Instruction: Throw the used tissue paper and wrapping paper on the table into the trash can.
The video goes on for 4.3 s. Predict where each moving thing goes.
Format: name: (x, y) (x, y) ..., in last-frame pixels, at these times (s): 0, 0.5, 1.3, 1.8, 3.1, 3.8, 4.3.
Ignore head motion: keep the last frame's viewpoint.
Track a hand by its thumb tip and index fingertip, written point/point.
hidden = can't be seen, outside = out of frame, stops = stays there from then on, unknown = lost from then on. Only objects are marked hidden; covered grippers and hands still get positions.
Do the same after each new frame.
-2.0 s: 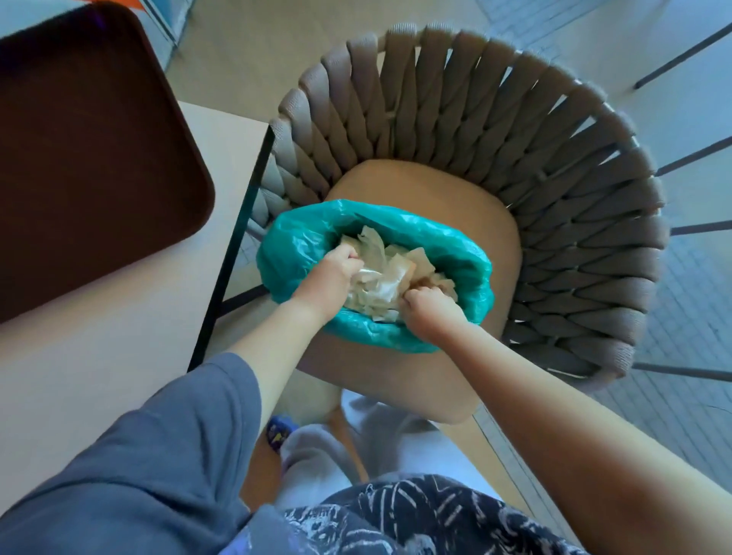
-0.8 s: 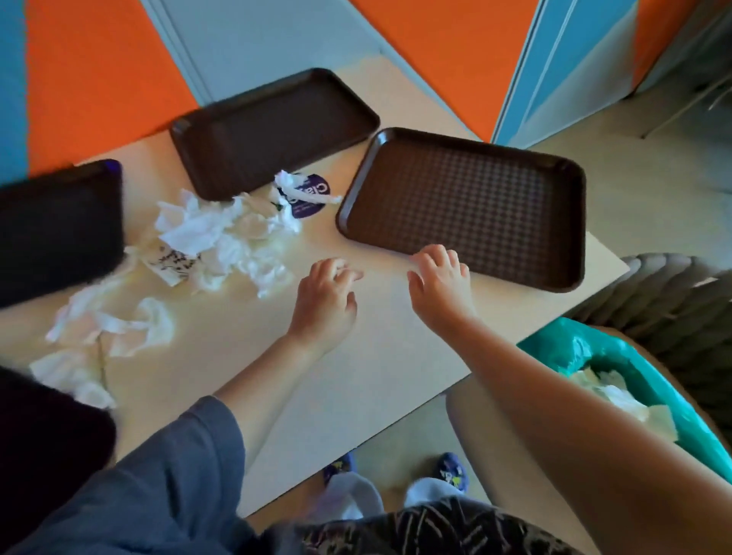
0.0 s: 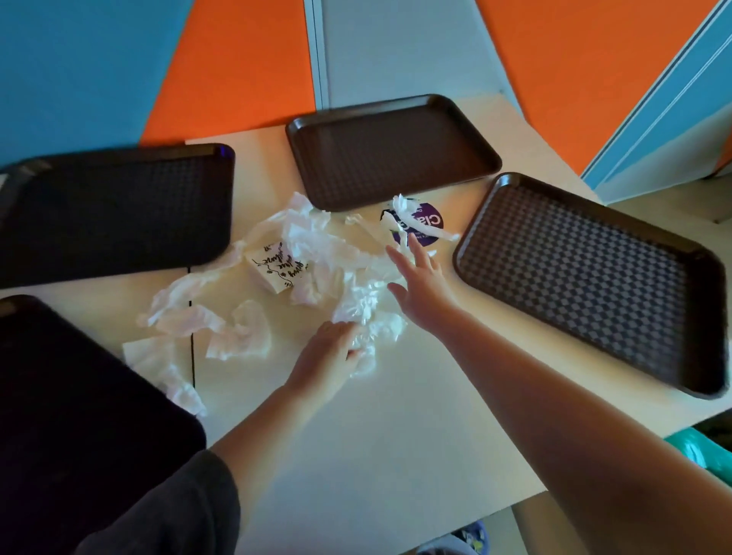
crumpled white tissue: (366, 318) (365, 359) (465, 401) (598, 445) (688, 525) hidden hidden
wide thin white tissue: (360, 254) (360, 277) (496, 355) (629, 410) outside hidden hidden
left hand: (360, 352)/(362, 331) (349, 377)/(340, 373) (458, 398)/(459, 370) (593, 434)/(598, 424) (675, 517)/(658, 507) outside (549, 361)/(561, 329)
right hand: (391, 281)/(389, 245) (414, 303)/(400, 295) (551, 383)/(532, 377) (678, 452)/(653, 441) (713, 552)/(697, 544) outside (600, 350)/(590, 336)

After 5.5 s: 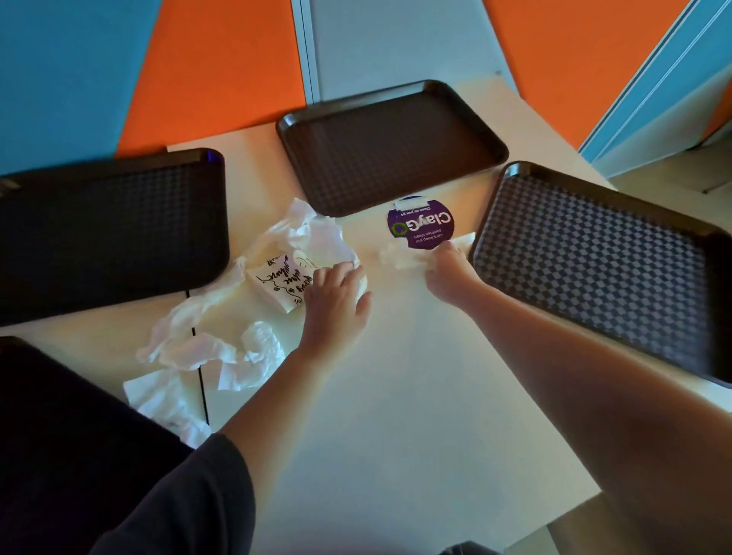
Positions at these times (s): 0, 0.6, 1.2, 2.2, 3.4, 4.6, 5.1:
twisted white paper strip: (421, 253) (479, 316) (654, 401) outside hidden hidden hidden
soft white tissue wad: (341, 263) (436, 372) (621, 426) outside hidden hidden hidden
wrapping paper with black lettering: (286, 280) (286, 280) (286, 280) (286, 280) (286, 280) (299, 283) (392, 306)
small white tissue scrap: (325, 308) (325, 308) (325, 308) (325, 308) (325, 308) (346, 315) (428, 316)
left hand: (369, 289)/(362, 272) (425, 349)/(415, 326) (590, 412)/(581, 394) outside/(720, 516) (553, 377)/(547, 345) (302, 311)/(291, 286) (368, 320)/(375, 306)
right hand: (432, 270)/(436, 264) (449, 362)/(459, 317) (635, 431)/(628, 424) outside (603, 362)/(600, 346) (363, 323)/(332, 309) (446, 333)/(421, 322)

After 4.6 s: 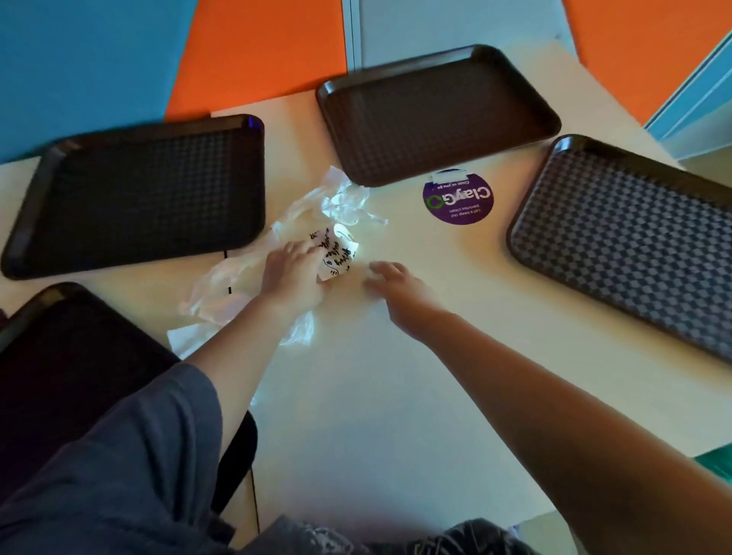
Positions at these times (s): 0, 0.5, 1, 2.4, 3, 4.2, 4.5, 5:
wrapping paper with black lettering: (331, 252) (423, 281) (600, 328) outside hidden hidden hidden outside
small white tissue scrap: (375, 286) (459, 293) (664, 367) outside hidden hidden hidden hidden
folded white tissue piece: (233, 302) (233, 302) (233, 302) hidden hidden (251, 305) (315, 314) (431, 295)
curled white tissue piece: (300, 328) (300, 328) (300, 328) hidden hidden (308, 323) (374, 342) (514, 355)
left hand: (332, 279)/(323, 254) (397, 291)/(405, 278) (596, 350)/(599, 343) outside outside (306, 349)/(313, 322) (347, 353)/(364, 336) (454, 360)/(461, 350)
right hand: (392, 295)/(362, 280) (475, 311)/(451, 299) (671, 389)/(642, 365) outside outside (373, 334)/(370, 299) (380, 357)/(371, 312) (544, 374)/(531, 372)

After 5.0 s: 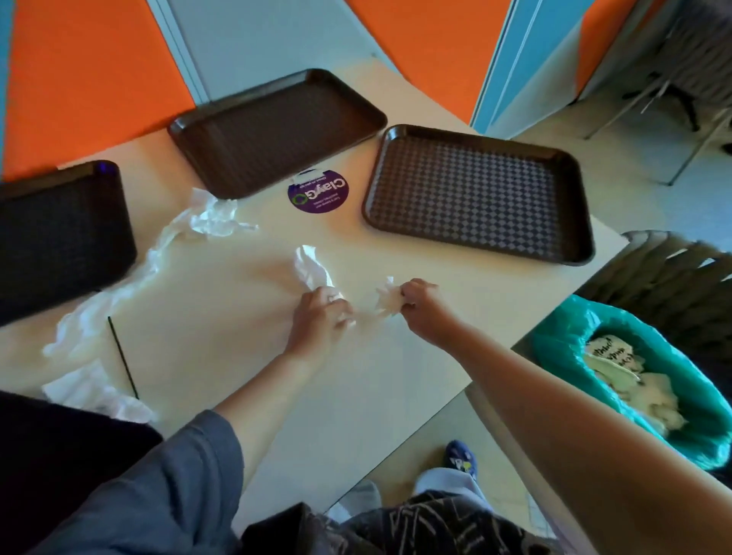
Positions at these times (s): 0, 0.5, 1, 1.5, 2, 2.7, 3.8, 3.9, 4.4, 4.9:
folded white tissue piece: (315, 272) (498, 289) (624, 301) (652, 350) (637, 346) hidden hidden hidden hidden hidden
curled white tissue piece: (389, 298) (566, 301) (699, 348) (705, 372) hidden hidden hidden hidden hidden hidden
flat white napkin: (95, 392) (95, 392) (95, 392) (95, 392) (95, 392) (95, 392) (122, 376) (121, 379) (139, 364) (254, 319)
long white tissue piece: (87, 318) (87, 318) (87, 318) (87, 318) (87, 318) (87, 318) (87, 318) (87, 318) (190, 320) (320, 314)
left hand: (347, 320)/(351, 310) (488, 311)/(497, 279) (606, 332)/(611, 323) (644, 352)/(651, 340) (604, 313)/(621, 310) (360, 298)/(371, 281) (102, 376)/(104, 386) (95, 381)/(94, 394) (108, 378)/(110, 357) (245, 321)/(246, 323)
right hand: (414, 304)/(406, 308) (563, 313)/(557, 313) (674, 356)/(671, 357) (690, 381)/(670, 376) (676, 345)/(659, 333) (426, 276)/(411, 262) (117, 333)/(88, 299) (118, 335)/(89, 304) (193, 320)/(209, 310) (332, 300)/(327, 303)

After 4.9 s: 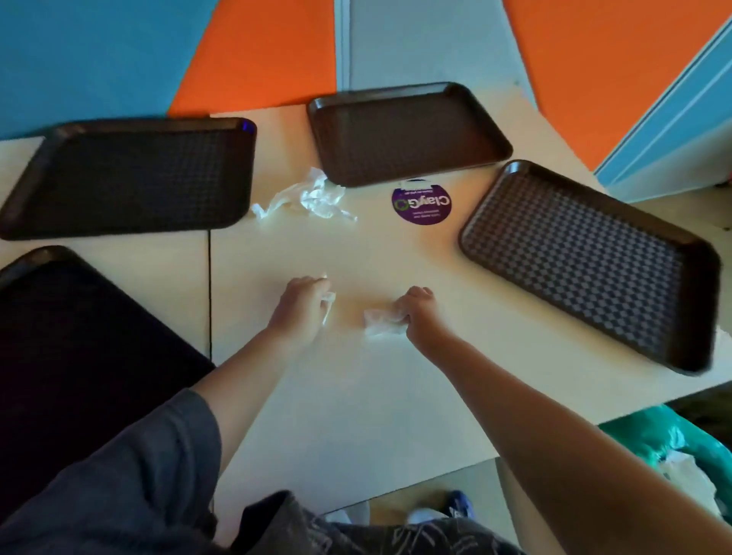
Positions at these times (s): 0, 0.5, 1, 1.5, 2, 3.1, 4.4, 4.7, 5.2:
flat white napkin: (327, 302) (588, 368) outside outside outside hidden hidden hidden hidden
long white tissue piece: (387, 320) (567, 394) (717, 489) outside outside hidden hidden hidden hidden
crumpled tissue with twisted tail: (315, 198) (315, 198) (315, 198) (315, 198) (315, 198) (315, 198) (386, 259) (475, 302) (679, 414)
left hand: (320, 301)/(320, 303) (536, 358)/(547, 349) (726, 443)/(724, 443) (729, 500)/(713, 496) (713, 478)/(727, 493) (336, 243)/(337, 216) (368, 269)/(383, 260) (455, 310)/(460, 306) (645, 401)/(655, 401)
right hand: (404, 313)/(397, 313) (613, 400)/(590, 382) outside outside outside (423, 249)/(426, 229) (438, 276)/(421, 266) (535, 326)/(514, 306) outside/(725, 447)

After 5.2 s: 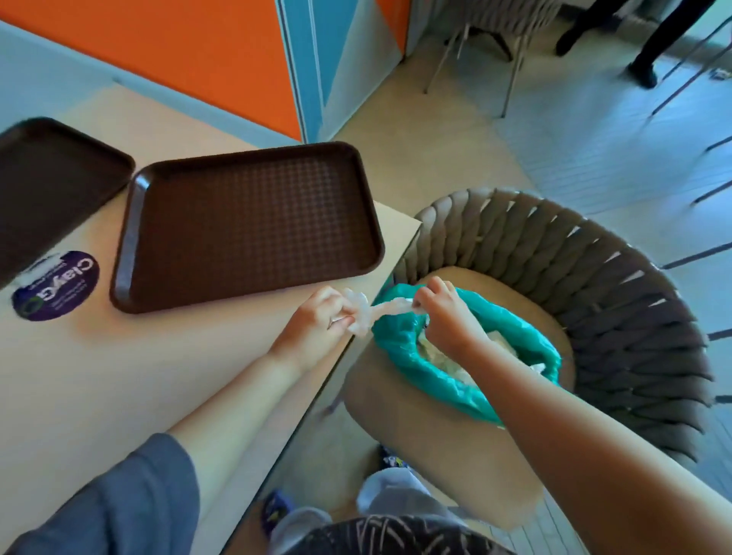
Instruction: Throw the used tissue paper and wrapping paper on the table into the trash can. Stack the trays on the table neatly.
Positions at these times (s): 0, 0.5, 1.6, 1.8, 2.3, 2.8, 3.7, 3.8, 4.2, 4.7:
crumpled tissue with twisted tail: (368, 311) (470, 317) (471, 348) (470, 329) (452, 339) hidden hidden hidden hidden hidden
brown checkered plastic tray: (249, 225) (249, 225) (249, 225) (249, 225) (249, 225) (259, 225) (255, 279) (255, 285) (209, 327) (177, 361)
left hand: (345, 321)/(350, 315) (445, 294)/(445, 300) (451, 357)/(457, 359) (450, 332)/(460, 328) (376, 274)/(374, 266) (318, 310)/(304, 295) (113, 322)/(95, 314) (103, 341)/(96, 334) (37, 431)/(26, 413) (8, 538)/outside
right hand: (435, 317)/(418, 303) (527, 366)/(518, 363) (486, 356)/(482, 357) (496, 333)/(489, 331) (444, 278)/(436, 272) (393, 264)/(387, 250) (383, 299)/(383, 276) (383, 305)/(384, 282) (339, 315)/(336, 293) (279, 290)/(280, 279)

